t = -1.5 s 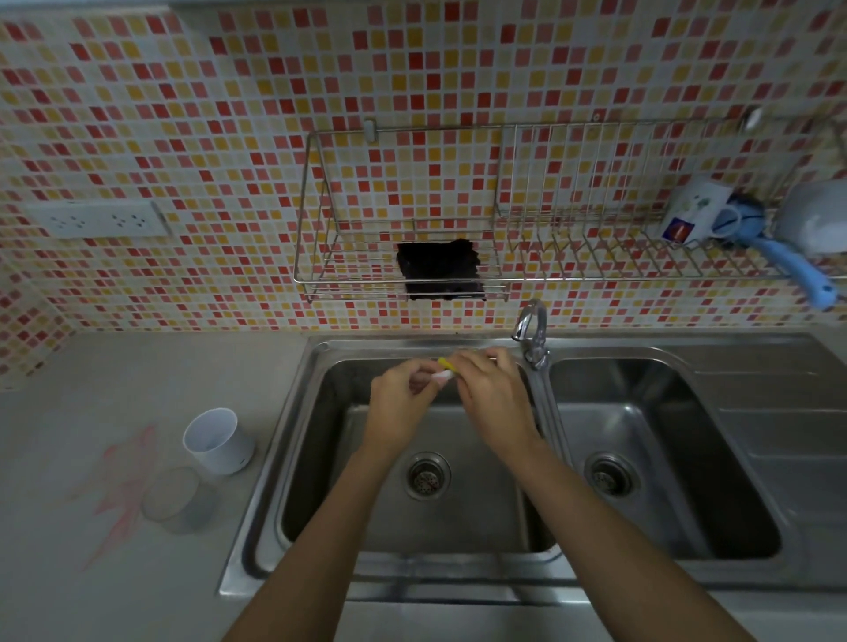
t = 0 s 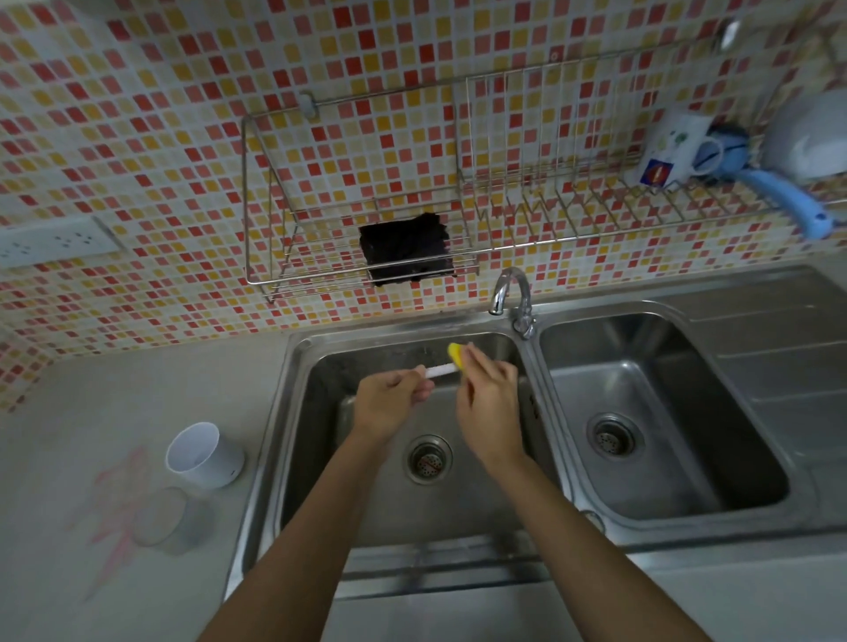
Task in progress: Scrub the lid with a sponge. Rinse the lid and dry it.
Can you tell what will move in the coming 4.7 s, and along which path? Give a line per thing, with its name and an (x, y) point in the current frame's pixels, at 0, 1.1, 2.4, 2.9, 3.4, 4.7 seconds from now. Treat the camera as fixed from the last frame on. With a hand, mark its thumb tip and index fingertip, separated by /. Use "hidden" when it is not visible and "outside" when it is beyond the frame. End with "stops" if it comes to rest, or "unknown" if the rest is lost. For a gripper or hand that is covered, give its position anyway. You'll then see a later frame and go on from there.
yellow and green sponge: (457, 355) (528, 338) (504, 386) (517, 344) (506, 359) (312, 246)
small white stick: (438, 371) (511, 335) (416, 378) (417, 390) (382, 373) (237, 353)
left hand: (422, 369)/(430, 375) (497, 335)/(498, 329) (404, 376)/(405, 366) (405, 386)/(405, 379) (370, 375)/(370, 366) (227, 341)/(227, 337)
right hand: (465, 381)/(464, 347) (530, 339)/(533, 322) (491, 349)/(485, 362) (506, 326)/(501, 333) (495, 357)/(490, 371) (305, 249)/(319, 228)

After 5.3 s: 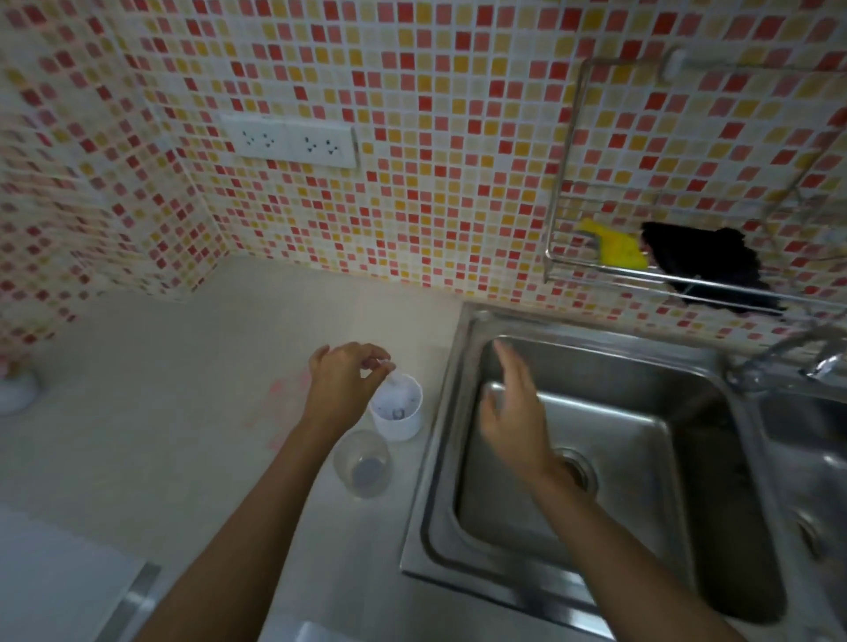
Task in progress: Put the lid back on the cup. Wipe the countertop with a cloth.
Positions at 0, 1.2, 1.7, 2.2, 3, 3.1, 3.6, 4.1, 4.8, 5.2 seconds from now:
white dome-shaped lid: (397, 406) (408, 413) (401, 423) (367, 414) (373, 421) (373, 421) (375, 423) (389, 421) stops
clear plastic cup: (363, 462) (363, 462) (368, 431) (366, 444) (374, 455) (374, 456) hidden hidden hidden hidden
black cloth: (709, 265) (709, 265) (709, 265) (709, 265) (709, 265) (709, 265) (709, 265) (709, 265) (709, 265) (690, 265)
left hand: (391, 364)/(388, 361) (317, 466)/(332, 405) (386, 463)/(363, 412) (399, 456)/(374, 403) (400, 455)/(367, 405) (399, 455)/(366, 407) (398, 468)/(365, 409) (327, 414)/(296, 384) (680, 246)/(654, 198) (687, 251)/(656, 199)
right hand: (488, 390)/(501, 343) (394, 443)/(413, 392) (408, 450)/(386, 386) (344, 430)/(355, 377) (382, 397)/(378, 396) (383, 397)/(379, 395) (379, 395)/(382, 388) (481, 446)/(509, 418) (759, 239)/(774, 210) (656, 259)/(679, 221)

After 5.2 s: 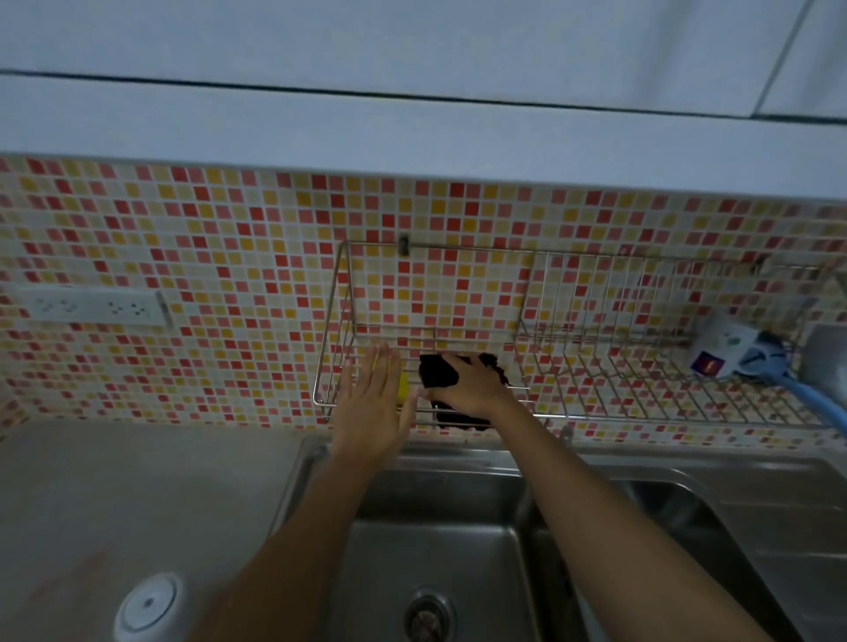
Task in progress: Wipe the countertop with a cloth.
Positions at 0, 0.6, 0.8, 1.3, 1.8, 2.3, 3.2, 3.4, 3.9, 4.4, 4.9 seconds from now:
white dome-shaped lid: (152, 610) (152, 610) (152, 610) (152, 610) (165, 603) outside outside outside outside outside outside
black cloth: (458, 388) (449, 364) (449, 348) (304, 533) (257, 605) outside (153, 499) outside (130, 503) (96, 518) outside
left hand: (417, 387)/(395, 346) (413, 390)/(391, 350) (414, 413)/(391, 364) (197, 591)/(153, 532) (193, 636)/(161, 573) outside outside outside outside outside (11, 482)/outside
right hand: (416, 390)/(441, 353) (462, 362)/(464, 356) (463, 353)/(465, 342) (311, 550)/(308, 523) (233, 594)/(251, 565) outside (106, 497)/(127, 474) outside (84, 504)/(100, 479) (49, 526)/(54, 510) outside

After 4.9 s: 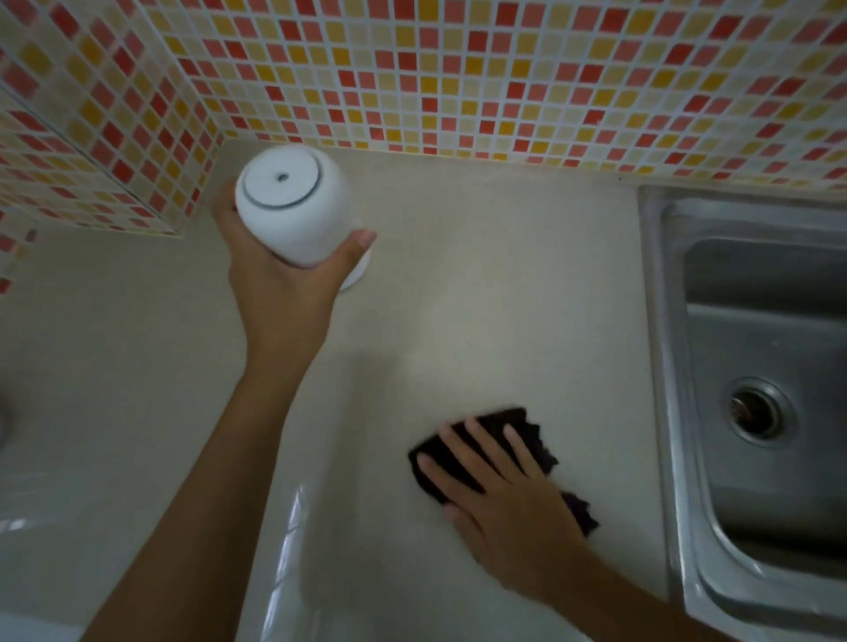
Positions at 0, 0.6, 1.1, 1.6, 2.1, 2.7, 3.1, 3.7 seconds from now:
white dome-shaped lid: (295, 204) (276, 251) (397, 302) (461, 318) (463, 347) stops
clear plastic cup: (353, 270) (335, 326) (435, 369) (495, 372) (460, 402) hidden hidden hidden
black cloth: (498, 470) (360, 425) (583, 271) (574, 519) (600, 446) (601, 465) outside hidden
left hand: (368, 230)/(257, 179) (352, 279)/(232, 217) (457, 342)/(358, 264) (520, 344)/(430, 285) (514, 399)/(429, 322) (568, 395)/(562, 382) outside unknown
right hand: (449, 500)/(428, 451) (320, 457)/(301, 418) (541, 264)/(541, 235) (520, 523)/(513, 466) (552, 426)/(552, 382) (631, 424)/(632, 424) outside unknown

